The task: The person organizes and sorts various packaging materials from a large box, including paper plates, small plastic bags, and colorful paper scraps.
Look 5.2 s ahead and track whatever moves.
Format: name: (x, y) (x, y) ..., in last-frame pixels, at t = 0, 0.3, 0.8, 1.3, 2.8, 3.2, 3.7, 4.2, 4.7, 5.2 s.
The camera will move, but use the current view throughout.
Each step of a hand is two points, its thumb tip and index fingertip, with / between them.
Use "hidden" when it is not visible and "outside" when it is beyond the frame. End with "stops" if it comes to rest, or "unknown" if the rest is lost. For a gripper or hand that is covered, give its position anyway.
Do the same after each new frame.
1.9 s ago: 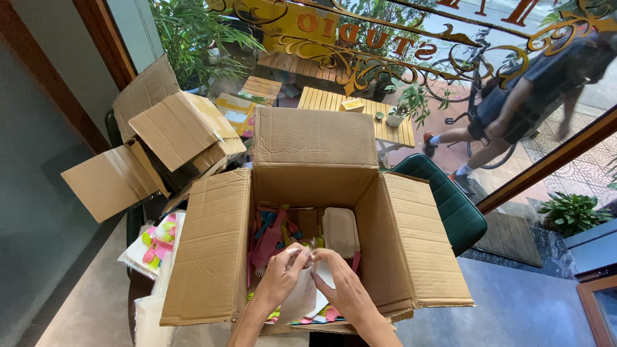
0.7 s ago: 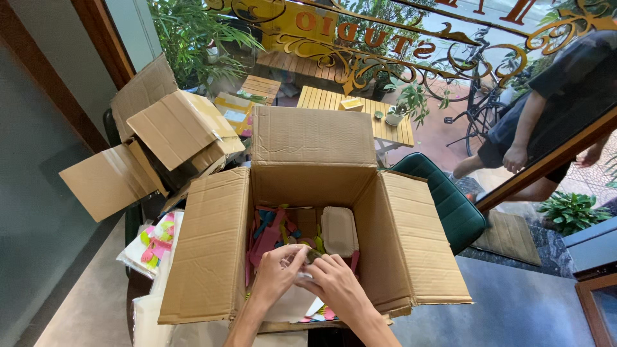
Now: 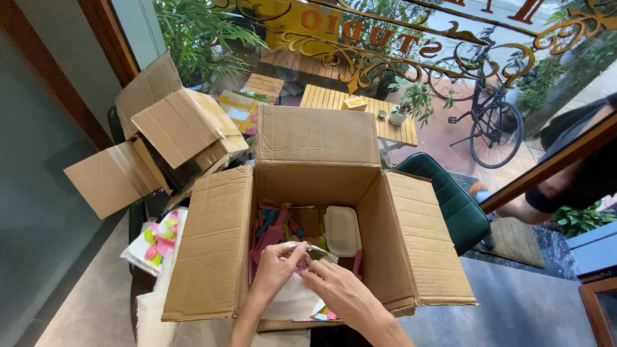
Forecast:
clear plastic bag with white lining: (294, 289) (305, 273) (293, 269) (304, 254) (278, 247) (276, 249) (278, 253) (254, 247) (159, 272) (216, 245)
stack of white paper plates: (318, 306) (318, 306) (318, 306) (318, 306) (318, 306) (318, 306) (318, 306) (318, 306) (297, 283) (307, 284)
left hand: (305, 245)/(312, 248) (318, 256)/(320, 254) (320, 261)/(325, 261) (314, 244)/(312, 237) (267, 225)/(297, 226) (274, 225)/(290, 224) (273, 221)/(275, 205) (237, 220)/(266, 214) (135, 258)/(124, 214) (199, 236)/(211, 206)
right hand: (322, 284)/(304, 278) (323, 284)/(317, 287) (299, 283)/(300, 285) (320, 262)/(310, 253) (282, 275)/(279, 257) (279, 303)/(278, 264) (279, 305)/(283, 279) (336, 276)/(333, 264) (328, 286)/(323, 270) (354, 293)/(350, 297)

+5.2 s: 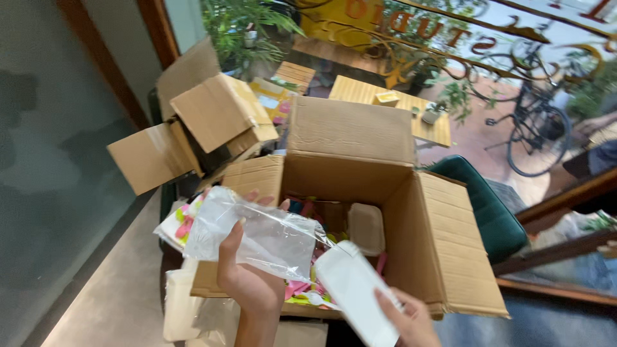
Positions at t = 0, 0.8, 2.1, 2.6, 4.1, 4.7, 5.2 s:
clear plastic bag with white lining: (254, 236) (274, 260) (314, 259) (324, 267) (334, 274) (335, 270) (325, 266)
stack of white paper plates: (359, 294) (352, 324) (347, 319) (350, 317) (334, 283) (338, 269) (329, 263)
left hand: (239, 226)/(250, 196) (279, 251)/(283, 220) (318, 252)/(356, 246) (316, 264)/(353, 261) (304, 263)/(353, 262) (360, 285)/(313, 247) (291, 253)/(329, 248)
right hand: (379, 295)/(374, 298) (367, 318)/(356, 313) (366, 285)/(361, 274) (371, 283)/(367, 275) (380, 306)/(365, 301) (358, 259)/(351, 255) (315, 228)/(306, 225)

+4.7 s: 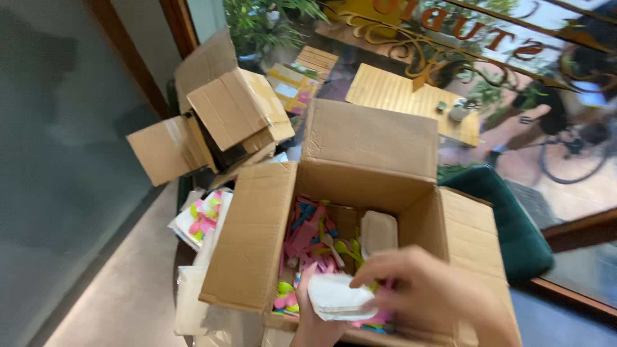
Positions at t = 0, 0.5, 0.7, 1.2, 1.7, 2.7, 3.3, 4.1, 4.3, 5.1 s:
clear plastic bag with white lining: (339, 296) (330, 283) (328, 278) (330, 271) (330, 276) (330, 280) (333, 278) (335, 283) (336, 285) (330, 284)
stack of white paper plates: (341, 302) (330, 286) (328, 282) (330, 276) (330, 283) (329, 286) (332, 285) (333, 289) stops
pink plastic cake server: hidden hidden hidden (409, 288) (333, 274) (334, 273) (336, 273) (339, 279) (338, 282) (334, 278)
bunch of green and blue plastic cutlery: hidden hidden hidden hidden hidden (362, 286) (414, 287) (396, 324) (380, 312) (318, 275)
left hand: (363, 314)/(318, 269) (297, 267)/(336, 264) (296, 267)/(335, 259) (297, 270)/(321, 267) (299, 272)/(329, 262) (301, 267)/(335, 262) (304, 266)/(334, 262) (304, 266)/(340, 264) (305, 266)/(337, 272) (299, 270)/(326, 267)
right hand: (362, 300)/(355, 292) (325, 232)/(316, 228) (335, 228)/(336, 230) (438, 310)/(445, 292) (407, 267)/(393, 274) (360, 277)/(355, 271) (420, 288)/(420, 281) (392, 329)/(395, 320) (382, 323)/(383, 308) (378, 290)/(364, 287)

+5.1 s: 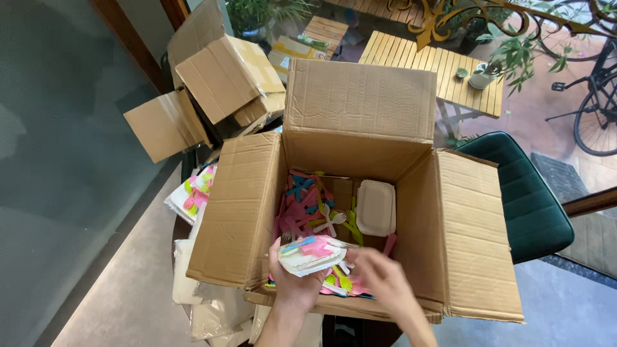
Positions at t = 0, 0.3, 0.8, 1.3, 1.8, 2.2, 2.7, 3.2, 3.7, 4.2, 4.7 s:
green and white plastic utensils: hidden hidden (359, 246) (384, 286) (384, 314) (321, 271) (296, 250) hidden hidden hidden hidden
bunch of lime green plastic cutlery: hidden hidden hidden hidden hidden hidden hidden (352, 212) (373, 285) (333, 283) (372, 303)
white plastic fork: (333, 221) (333, 221) (333, 221) (333, 221) (333, 221) (333, 221) (345, 211) (361, 200) (343, 297) (301, 310) outside
left hand: (280, 240)/(309, 237) (282, 238)/(313, 235) (279, 237)/(301, 235) (281, 235)/(304, 239) (283, 237)/(304, 237) (286, 236)/(309, 240) (280, 238)/(316, 233) (326, 257)/(289, 236) (285, 237)/(321, 236) stops
right hand: (359, 259)/(346, 256) (345, 269)/(356, 266) (353, 251)/(365, 253) (419, 298)/(409, 288) (373, 310)/(375, 300) (327, 279)/(325, 258) (330, 228)/(336, 222) (359, 211)/(360, 214) (396, 302)/(379, 284) (336, 301)/(320, 289) (383, 284)/(359, 271)

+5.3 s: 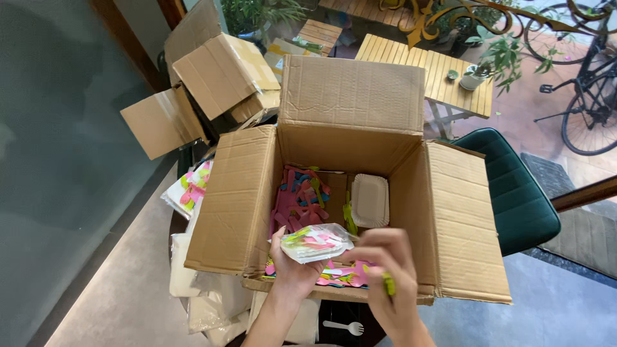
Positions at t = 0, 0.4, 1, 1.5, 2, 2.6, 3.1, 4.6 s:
stack of white paper plates: (316, 250) (314, 251) (304, 248) (308, 254) (316, 245) (313, 253) (312, 255) (317, 261)
bunch of lime green plastic cutlery: (389, 283) (342, 249) (291, 236) (294, 238) (300, 236) (295, 241) stops
left hand: (284, 226)/(316, 226) (282, 226)/(316, 226) (280, 224)/(305, 224) (283, 222)/(310, 224) (289, 222)/(323, 221) (283, 227)/(319, 227) (294, 237)/(287, 228) (287, 225)/(303, 225)
right hand: (371, 264)/(344, 255) (366, 241)/(337, 218) (345, 336)/(356, 332) unknown

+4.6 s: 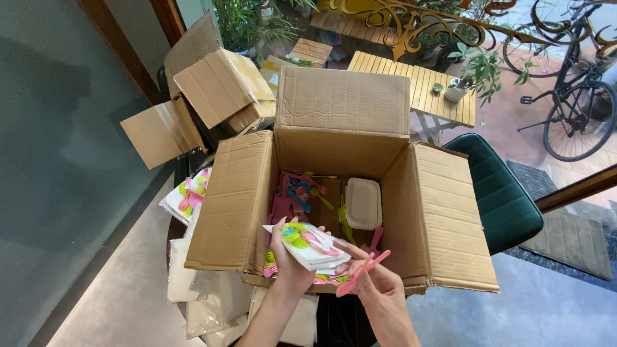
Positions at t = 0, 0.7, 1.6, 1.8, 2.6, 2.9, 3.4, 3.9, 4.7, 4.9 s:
clear plastic bag with white lining: (310, 246) (315, 239) (312, 241) (319, 239) (352, 254) (340, 265) (337, 268) (339, 273) stops
stack of white paper plates: (312, 254) (315, 245) (311, 248) (318, 247) (352, 261) (341, 271) (337, 273) (339, 277) stops
pink plastic spoons: (362, 273) (333, 246) (319, 238) (328, 237) hidden hidden hidden hidden hidden hidden
left hand: (283, 220)/(299, 221) (283, 225)/(317, 225) (283, 217)/(314, 220) (291, 208)/(327, 216) (349, 257)/(341, 241) (330, 241)/(329, 226) (321, 230)/(322, 223) (313, 234)/(314, 228) (315, 235)/(321, 230) (313, 237)/(321, 231)
right hand: (360, 265)/(342, 280) (363, 259)/(353, 241) (341, 248)/(344, 226) (349, 247)/(345, 240) (396, 218)/(376, 204) (352, 242)/(345, 233) (352, 228)/(349, 225) (358, 232)/(354, 229) (357, 232)/(354, 233) (362, 233)/(358, 236)

